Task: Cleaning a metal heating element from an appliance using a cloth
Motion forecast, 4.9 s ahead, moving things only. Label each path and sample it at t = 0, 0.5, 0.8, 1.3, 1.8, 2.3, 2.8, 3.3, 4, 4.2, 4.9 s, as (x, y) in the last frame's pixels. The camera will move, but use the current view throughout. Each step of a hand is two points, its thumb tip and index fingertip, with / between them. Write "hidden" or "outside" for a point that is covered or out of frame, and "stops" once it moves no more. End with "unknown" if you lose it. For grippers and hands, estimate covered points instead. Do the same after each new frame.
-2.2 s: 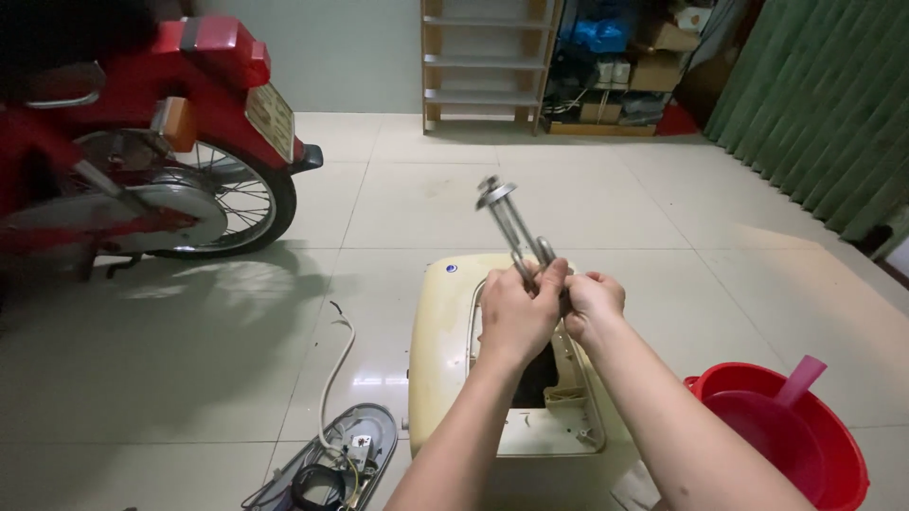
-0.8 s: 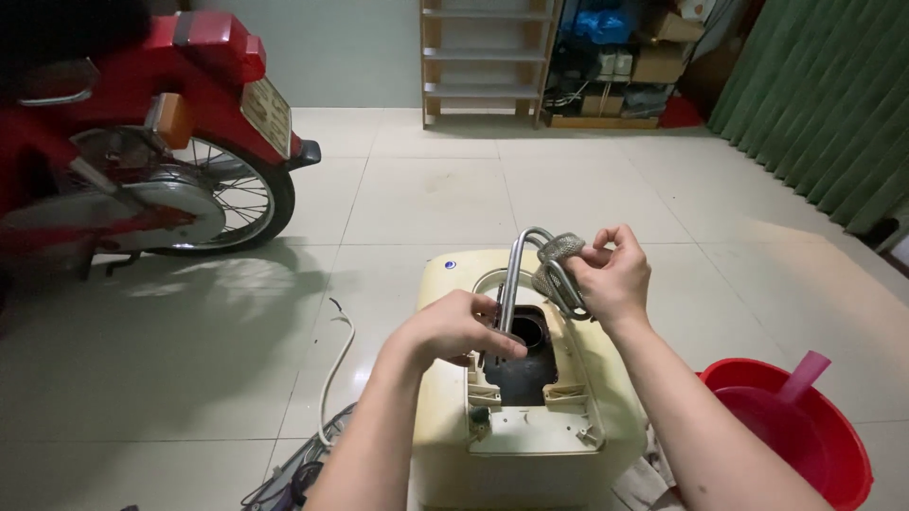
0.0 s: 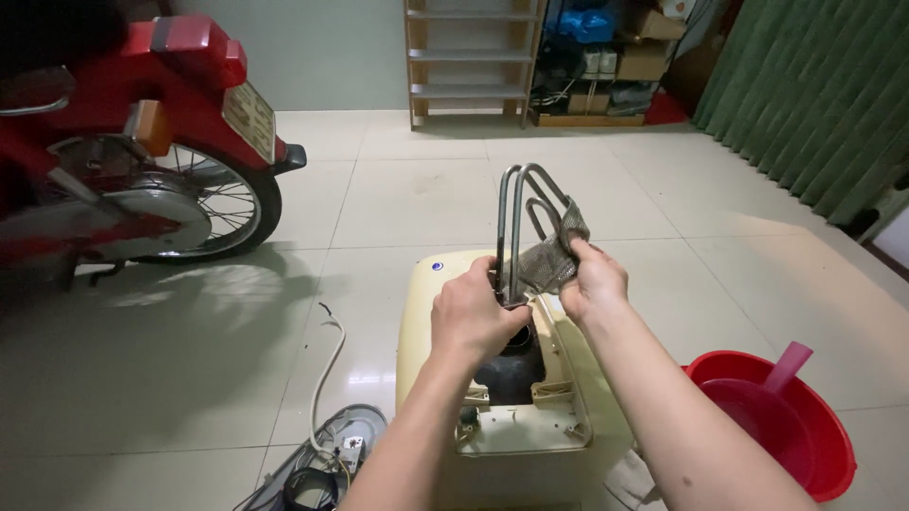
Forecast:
metal heating element: (525, 227) (522, 219) (495, 223) (543, 245) (527, 239) (538, 249) (543, 248) (524, 246) (526, 246) (532, 250) (548, 247)
gray mesh scrubbing cloth: (551, 255) (539, 271) (572, 241) (557, 231) (546, 243) (555, 251) (558, 250) (571, 235) (546, 220) (558, 222) (590, 235)
left hand: (521, 314)/(493, 267) (512, 303)/(485, 256) (502, 302)/(468, 263) (539, 328)/(517, 308) (521, 318)/(501, 306) (516, 333)/(497, 319) (527, 326)/(508, 311) (539, 329)/(515, 324) (540, 324)/(512, 311) (543, 329)/(513, 314) (564, 332)/(528, 315)
right hand: (577, 234)/(580, 241) (560, 235)/(550, 251) (610, 223)/(614, 221) (565, 238)/(578, 214) (549, 259)/(563, 240) (544, 239)/(566, 227) (544, 245)/(560, 215) (545, 252)/(542, 235) (546, 249)/(541, 226) (539, 249)/(547, 235) (547, 251)/(568, 223)

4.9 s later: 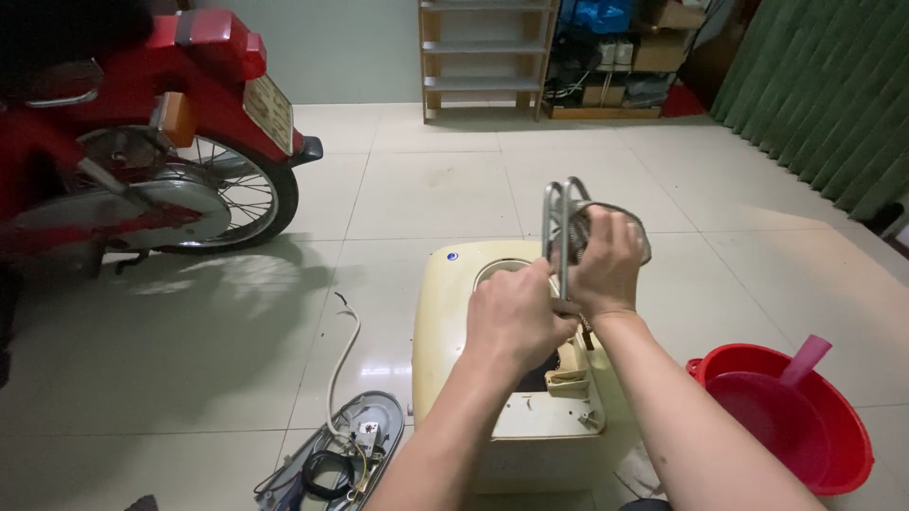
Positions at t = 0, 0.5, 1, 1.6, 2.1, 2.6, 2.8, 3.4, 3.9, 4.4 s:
metal heating element: (562, 234) (581, 253) (563, 273) (542, 255) (538, 237) (557, 241) (550, 236) (493, 220) (547, 307) (545, 316)
gray mesh scrubbing cloth: (604, 224) (592, 277) (588, 280) (562, 273) (560, 269) (561, 262) (563, 255) (545, 239) (557, 292) (498, 251)
left hand: (578, 319)/(541, 302) (552, 327)/(539, 298) (511, 354)/(522, 315) (518, 317)/(505, 298) (523, 290)/(510, 276) (530, 297)/(522, 280) (530, 291)/(521, 276) (505, 267)/(482, 259) (522, 341)/(507, 321) (522, 336)/(509, 323)
right hand: (561, 240)/(582, 212) (570, 246)/(603, 214) (553, 224)/(568, 218) (536, 231)/(547, 233) (565, 229)/(559, 234) (564, 214)/(561, 219) (573, 205)/(595, 220) (540, 208)/(551, 193) (544, 206)/(516, 246) (528, 232)/(494, 183)

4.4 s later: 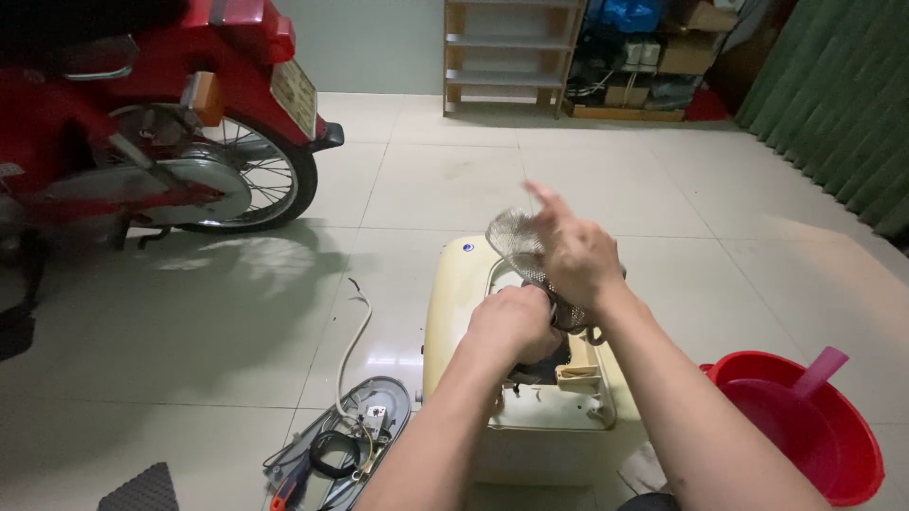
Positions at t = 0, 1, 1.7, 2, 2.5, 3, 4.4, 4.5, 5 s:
metal heating element: (565, 312) (562, 280) (564, 270) (564, 279) (553, 218) (607, 241) (593, 232) (582, 231) (535, 262)
gray mesh scrubbing cloth: (523, 244) (597, 271) (589, 278) (585, 281) (591, 235) (636, 255) (614, 236) (613, 239) (576, 234)
left hand: (542, 331)/(528, 318) (525, 240)/(495, 252) (579, 256)/(525, 254) (561, 248)/(519, 248) (516, 219)/(488, 233) (583, 326)/(538, 301) (560, 316)/(519, 293) (555, 322)/(513, 300) (477, 338)/(466, 318)
right hand: (555, 227)/(523, 176) (667, 199)/(617, 226) (535, 260)/(530, 270) (615, 209)/(586, 250) (649, 200)/(592, 223) (707, 231)/(649, 218) (617, 214)/(616, 207) (617, 227)/(609, 223) (557, 259)/(563, 232)

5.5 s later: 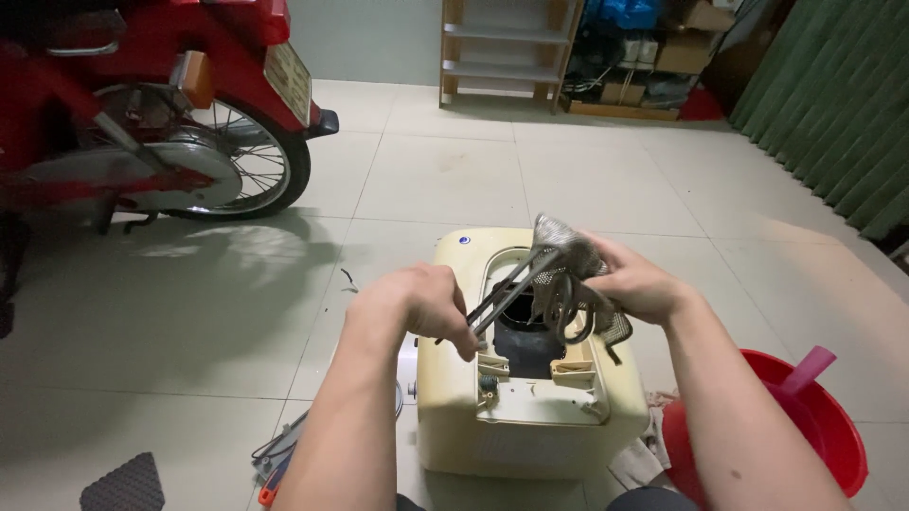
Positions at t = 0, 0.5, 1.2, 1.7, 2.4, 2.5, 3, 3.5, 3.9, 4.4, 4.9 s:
metal heating element: (528, 287) (549, 302) (570, 290) (547, 279) (592, 224) (587, 220) (578, 210) (588, 236) (566, 242) (534, 246) (520, 281)
gray mesh scrubbing cloth: (571, 270) (541, 320) (587, 280) (584, 254) (613, 231) (602, 232) (602, 230) (600, 261) (590, 272) (571, 249) (558, 265)
left hand: (465, 356)/(454, 337) (502, 359)/(476, 316) (505, 345)/(478, 311) (517, 333)/(482, 310) (573, 310)/(528, 310) (569, 307)/(522, 308) (567, 298)/(520, 295) (546, 308)/(504, 284) (523, 314)/(489, 300) (475, 318)/(462, 306) (463, 329)/(451, 303)
right hand: (574, 302)/(554, 243) (495, 272)/(521, 295) (507, 307)/(511, 305) (641, 197)/(594, 231) (619, 233)/(600, 213) (618, 231)/(597, 214) (622, 201)/(606, 190) (608, 245)/(599, 228) (596, 249)/(590, 245) (584, 254)/(567, 223) (562, 271)/(531, 239)

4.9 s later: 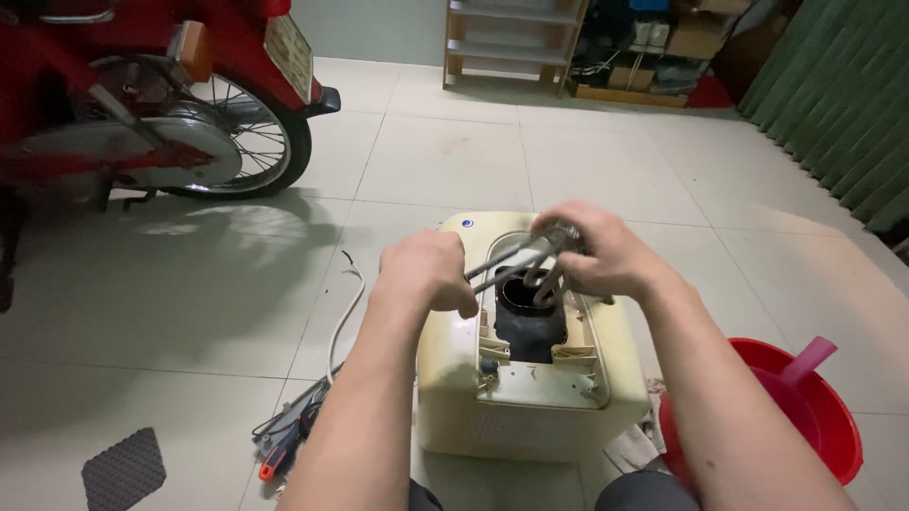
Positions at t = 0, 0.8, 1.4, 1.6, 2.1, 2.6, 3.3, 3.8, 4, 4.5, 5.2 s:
metal heating element: (523, 264) (529, 284) (520, 283) (527, 289) (517, 286) (520, 292) (551, 258) (572, 211) (586, 199) (580, 173) (589, 193)
gray mesh scrubbing cloth: (562, 248) (515, 284) (583, 307) (546, 316) (515, 298) (522, 303) (584, 236) (604, 221) (612, 221) (647, 202) (615, 205)
left hand: (464, 311)/(453, 284) (484, 317)/(470, 283) (479, 317)/(466, 284) (489, 318)/(475, 293) (474, 314)/(462, 287) (481, 320)/(470, 290) (495, 312)/(485, 272) (515, 294)/(492, 251) (545, 296)/(513, 253) (564, 276)/(522, 246) (554, 283)/(524, 257)
right hand: (566, 255)/(535, 221) (523, 284)/(517, 274) (539, 294)/(539, 269) (501, 306)/(496, 290) (518, 291)/(506, 270) (504, 313)/(503, 290) (639, 183)/(590, 195) (670, 192)/(614, 180) (671, 182)/(619, 202) (646, 168)/(634, 201) (627, 180)/(643, 176)

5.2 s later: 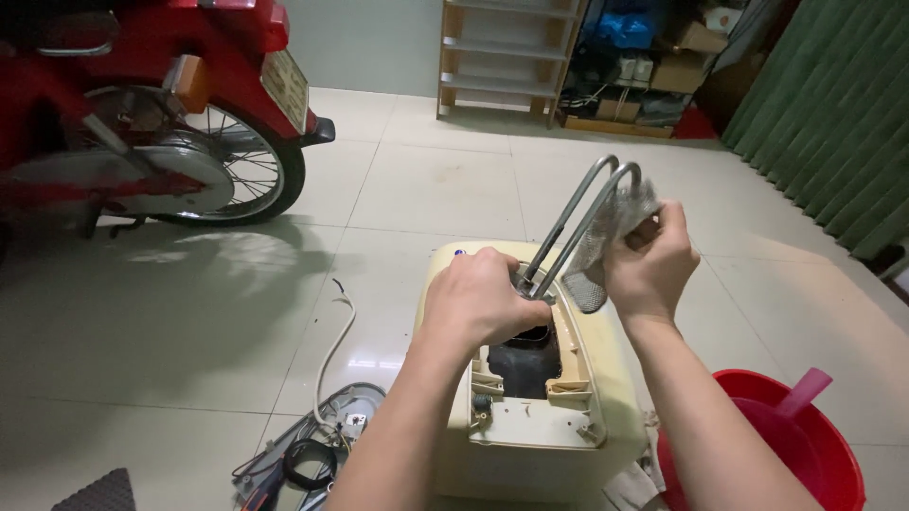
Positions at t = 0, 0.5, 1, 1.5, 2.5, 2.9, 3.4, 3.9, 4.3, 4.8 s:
metal heating element: (582, 227) (581, 227) (556, 197) (544, 250) (508, 293) (504, 299) (507, 300) (513, 305) (522, 289) (505, 295)
gray mesh scrubbing cloth: (608, 238) (603, 241) (608, 250) (596, 270) (549, 308) (557, 309) (550, 310) (554, 299) (554, 315) (557, 319)
left hand: (550, 316)/(520, 288) (544, 314)/(517, 296) (513, 299)/(492, 262) (478, 333)/(481, 294) (528, 265)/(500, 217) (535, 269)/(509, 218) (543, 272)/(521, 215) (547, 276)/(527, 222) (558, 262)/(527, 212) (547, 258)/(518, 213)
right hand: (620, 215)/(634, 211) (614, 231)/(618, 219) (640, 227)/(629, 220) (589, 244)/(593, 246) (539, 302)/(530, 296) (542, 293)/(537, 282) (527, 276)/(535, 239) (545, 255)/(561, 218) (523, 266)/(533, 203) (538, 295)/(540, 237)

